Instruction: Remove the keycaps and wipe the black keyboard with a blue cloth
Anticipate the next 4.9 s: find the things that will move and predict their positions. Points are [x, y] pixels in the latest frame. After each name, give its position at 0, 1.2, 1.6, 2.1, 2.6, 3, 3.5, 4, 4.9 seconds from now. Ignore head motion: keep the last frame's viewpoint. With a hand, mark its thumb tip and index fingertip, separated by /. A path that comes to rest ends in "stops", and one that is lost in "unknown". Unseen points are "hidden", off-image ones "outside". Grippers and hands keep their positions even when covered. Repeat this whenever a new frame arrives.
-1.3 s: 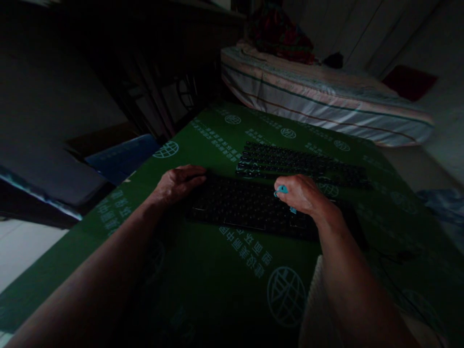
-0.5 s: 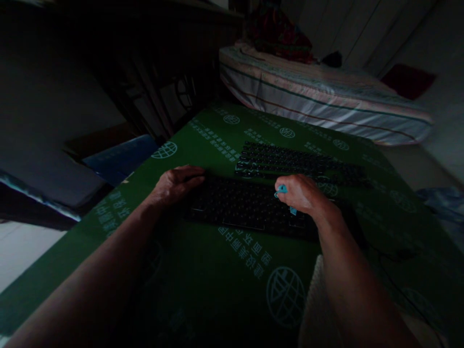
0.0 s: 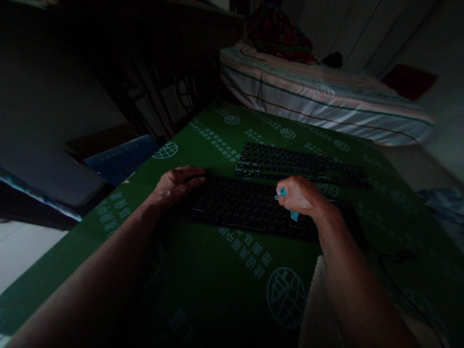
small blue cloth: [287, 201] [286, 202] [285, 203] [284, 202] [290, 194] [284, 202] [292, 192] [287, 197] [290, 197]
right hand: [283, 199]/[279, 200] [283, 201]/[278, 201] [283, 199]/[279, 200] [282, 197]/[278, 197] [284, 188]/[282, 188] [281, 197]/[278, 196] [285, 191]/[281, 190] [283, 195]/[277, 194] [287, 195]/[281, 196]

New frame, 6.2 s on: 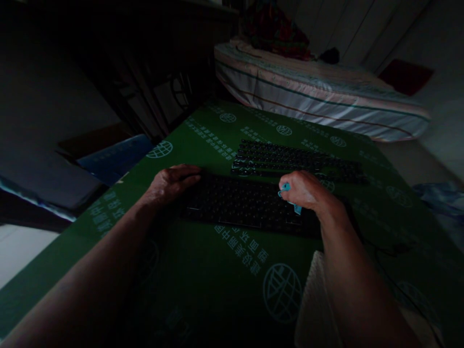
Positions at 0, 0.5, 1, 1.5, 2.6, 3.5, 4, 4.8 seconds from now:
small blue cloth: [290, 195] [291, 198] [291, 200] [283, 202] [289, 201] [289, 202] [287, 199] [284, 197]

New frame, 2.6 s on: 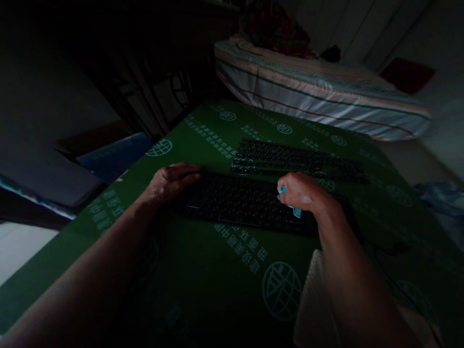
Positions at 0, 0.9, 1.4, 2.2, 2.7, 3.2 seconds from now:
right hand: [287, 198]/[281, 198] [286, 196]/[282, 197] [286, 195]/[282, 195] [279, 189]/[276, 188] [279, 194]/[275, 194] [279, 196]/[275, 196]

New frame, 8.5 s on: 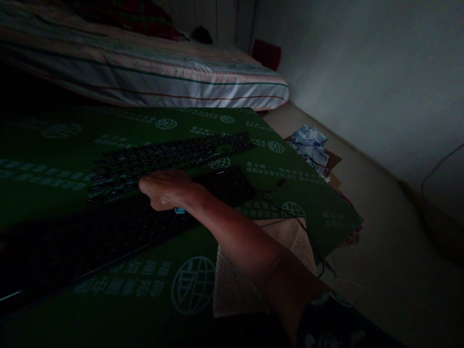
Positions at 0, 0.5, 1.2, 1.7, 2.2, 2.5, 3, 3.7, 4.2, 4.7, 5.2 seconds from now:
small blue cloth: [179, 210] [184, 208] [181, 196] [176, 206] [179, 208] [182, 203] [186, 204] [188, 201] [187, 202] [190, 185] [185, 197]
right hand: [156, 197]/[149, 202] [162, 196]/[153, 199] [175, 197]/[168, 196] [170, 205]/[166, 204] [175, 208]/[169, 209] [178, 207]/[172, 207] [181, 206]/[175, 206] [180, 203]/[176, 204] [180, 203]/[177, 203] [180, 184]/[179, 183] [181, 201]/[176, 201]

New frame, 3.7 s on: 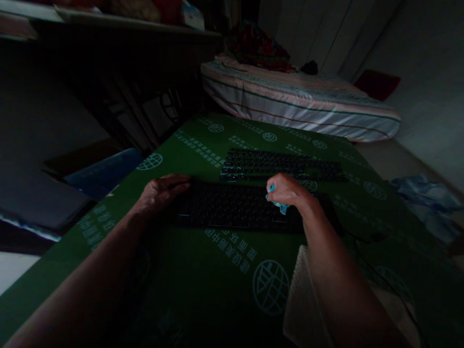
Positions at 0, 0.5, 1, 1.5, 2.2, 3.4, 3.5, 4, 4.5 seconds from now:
small blue cloth: [277, 199] [276, 200] [285, 187] [277, 195] [280, 195] [282, 199] [281, 199] [276, 201] [277, 201]
right hand: [271, 198]/[267, 197] [271, 198]/[267, 197] [277, 183]/[276, 182] [273, 196]/[269, 195] [276, 195]/[270, 194] [277, 197]/[272, 196] [278, 197]/[273, 195] [272, 199]/[268, 197] [273, 201]/[268, 199]

